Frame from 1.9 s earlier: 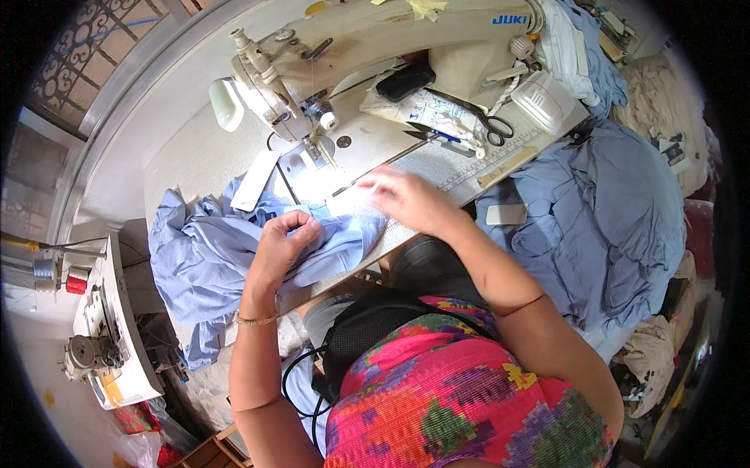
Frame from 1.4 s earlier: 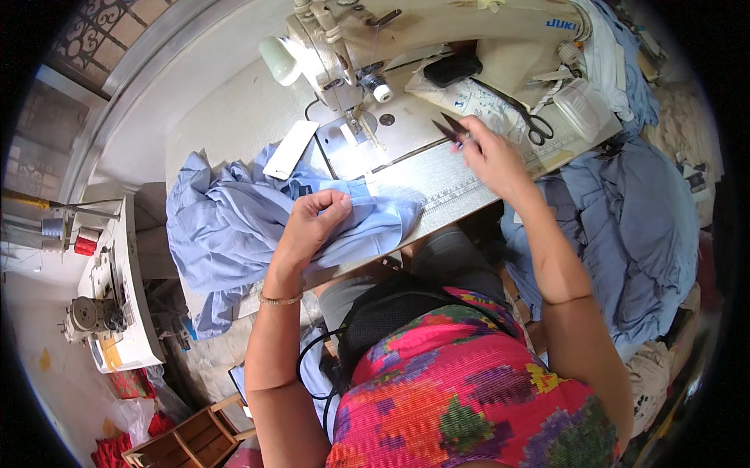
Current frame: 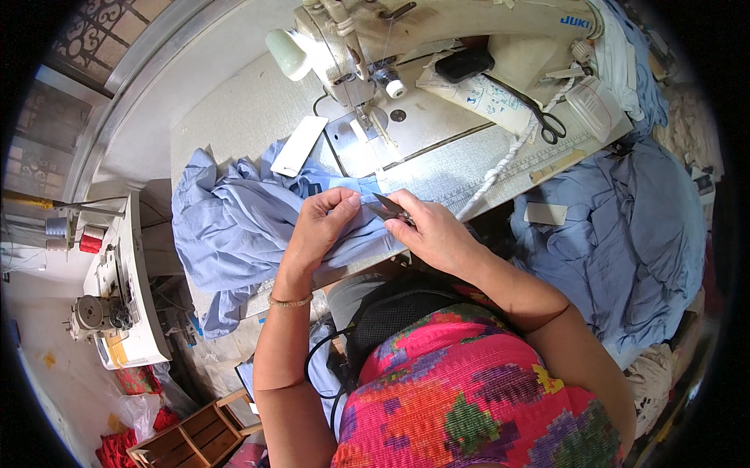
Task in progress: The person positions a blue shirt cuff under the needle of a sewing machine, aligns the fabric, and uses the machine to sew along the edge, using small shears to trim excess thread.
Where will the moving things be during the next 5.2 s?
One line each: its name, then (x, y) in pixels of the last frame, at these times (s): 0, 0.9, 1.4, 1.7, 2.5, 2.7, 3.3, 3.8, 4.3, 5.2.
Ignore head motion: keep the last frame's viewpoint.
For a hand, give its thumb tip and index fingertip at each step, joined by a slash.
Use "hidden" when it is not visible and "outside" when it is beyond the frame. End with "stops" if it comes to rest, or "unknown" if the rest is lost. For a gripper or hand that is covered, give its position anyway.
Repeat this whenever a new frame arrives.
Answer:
blue-handled thread snips: (394, 211) (389, 212) (385, 213) (382, 211) (399, 183) (398, 195) (399, 205) (399, 213) (397, 212) (389, 206)
right hand: (391, 224)/(393, 207) (392, 224)/(392, 204) (386, 224)/(389, 203) (382, 222)/(386, 206) (385, 197)/(379, 162) (393, 209)/(390, 182) unknown

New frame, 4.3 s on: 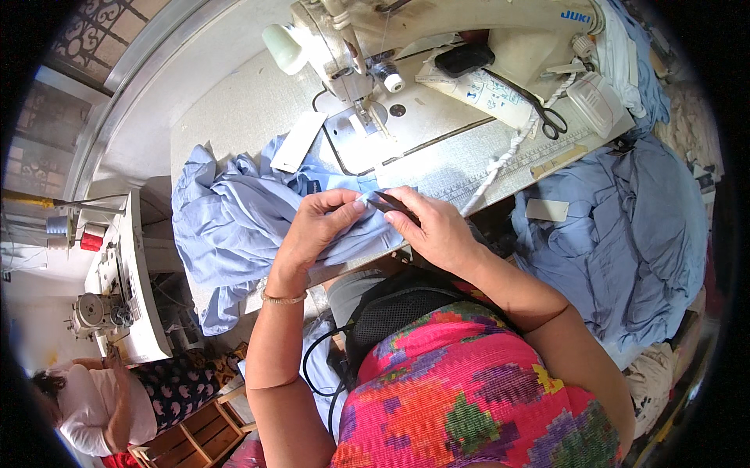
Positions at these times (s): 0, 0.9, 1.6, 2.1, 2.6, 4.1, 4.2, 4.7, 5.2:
blue-handled thread snips: (396, 207) (389, 200) (416, 175) (397, 211) (395, 208) (391, 204) (391, 203) (423, 163) (387, 185)
right hand: (392, 215)/(390, 199) (377, 212)/(371, 206) (403, 185)/(395, 175) (387, 220)/(389, 206) (388, 218)/(390, 205) (381, 217)/(374, 205) (381, 215)/(375, 204) (406, 175)/(400, 169) (377, 203)/(365, 163)

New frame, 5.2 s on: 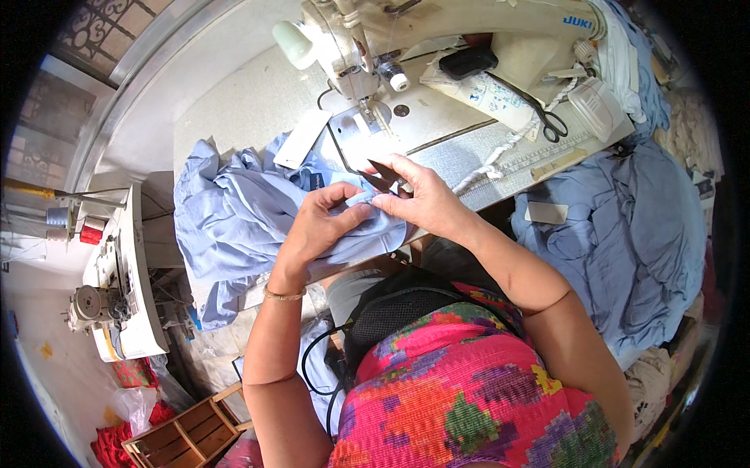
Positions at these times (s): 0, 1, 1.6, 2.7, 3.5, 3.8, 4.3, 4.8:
blue-handled thread snips: (390, 183) (396, 205) (410, 204) (410, 210) stops
left hand: (368, 209)/(367, 205) (365, 215)/(380, 216) (368, 206)/(372, 213) (369, 208)/(373, 213) (370, 207)/(377, 210) unknown
right hand: (380, 201)/(369, 161) (392, 207)/(387, 197) (403, 212)/(402, 194) (400, 217)/(401, 205) stops

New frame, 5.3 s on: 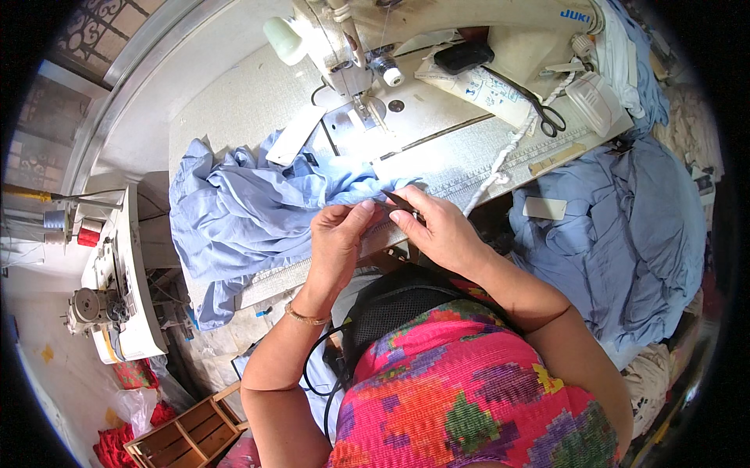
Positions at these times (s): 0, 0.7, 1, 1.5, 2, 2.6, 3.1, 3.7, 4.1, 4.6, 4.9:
blue-handled thread snips: (405, 207) (405, 208) (403, 213) (413, 218) (401, 190) (395, 195) (396, 193) (387, 197) (428, 131) (437, 132) (437, 132)
left hand: (367, 206)/(373, 207) (366, 206)/(373, 209) (368, 207)/(376, 210) (369, 209)/(374, 213) (376, 209)/(381, 215) (376, 211)/(380, 217) (377, 212)/(379, 219) (379, 212)/(383, 218) (368, 205)/(375, 212) (362, 207)/(364, 213) (361, 204)/(361, 214)
right hand: (397, 215)/(398, 202) (396, 213)/(396, 199) (394, 219)/(390, 203) (414, 224)/(409, 210) (397, 203)/(393, 181) (393, 208)/(393, 186) (396, 205)/(394, 184) (393, 206)/(394, 190) (431, 140)/(421, 124) (387, 197)/(392, 189) (390, 199)/(395, 198)

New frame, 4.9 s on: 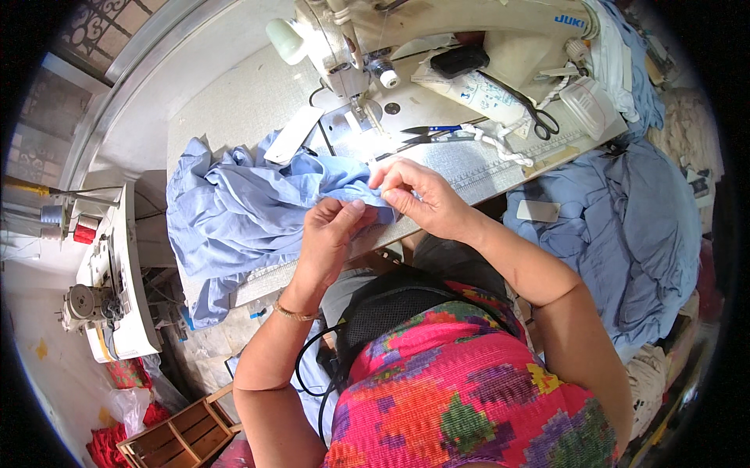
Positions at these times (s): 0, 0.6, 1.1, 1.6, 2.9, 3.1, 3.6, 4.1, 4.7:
left hand: (357, 203)/(357, 213) (342, 201)/(341, 214) (362, 198)/(357, 187) (356, 190)/(360, 193) (356, 193)/(357, 192) (361, 195)/(359, 194) (380, 195)/(378, 199) (377, 198)/(378, 200) (364, 197)/(361, 195)
right hand: (385, 198)/(390, 197) (387, 214)/(399, 188) (380, 199)/(373, 200) (394, 197)/(386, 193) (407, 173)/(409, 175) (403, 173)/(406, 173) (401, 196)/(401, 188) (397, 208)/(400, 206) (383, 200)/(381, 192)

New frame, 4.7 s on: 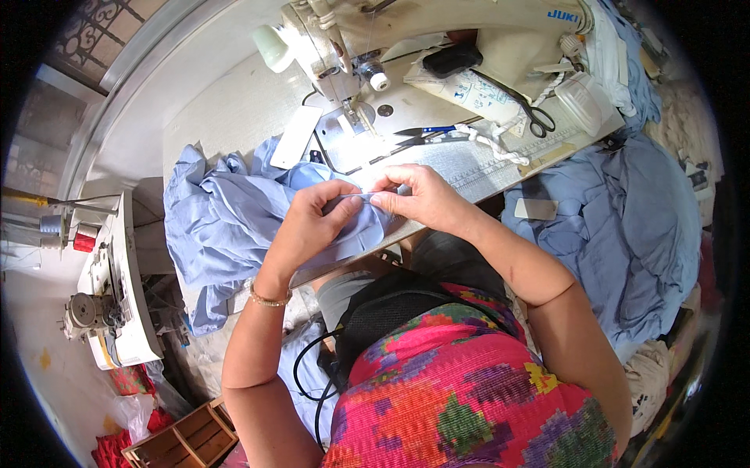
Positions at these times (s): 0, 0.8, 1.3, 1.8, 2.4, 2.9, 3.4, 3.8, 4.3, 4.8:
left hand: (358, 201)/(355, 199) (357, 202)/(375, 212) (366, 211)/(377, 216) (366, 209)/(378, 216) (370, 212)/(373, 222) (367, 211)/(373, 221) (367, 212)/(373, 219) (366, 211)/(373, 220) (350, 208)/(356, 217) (360, 210)/(364, 222)
right hand: (377, 204)/(375, 195) (398, 219)/(393, 213) (379, 211)/(380, 203) (405, 177)/(408, 166) (381, 206)/(386, 201) (397, 200)/(401, 194) (382, 209)/(381, 197) (396, 208)/(398, 204) (407, 197)/(406, 189) (380, 207)/(377, 200)

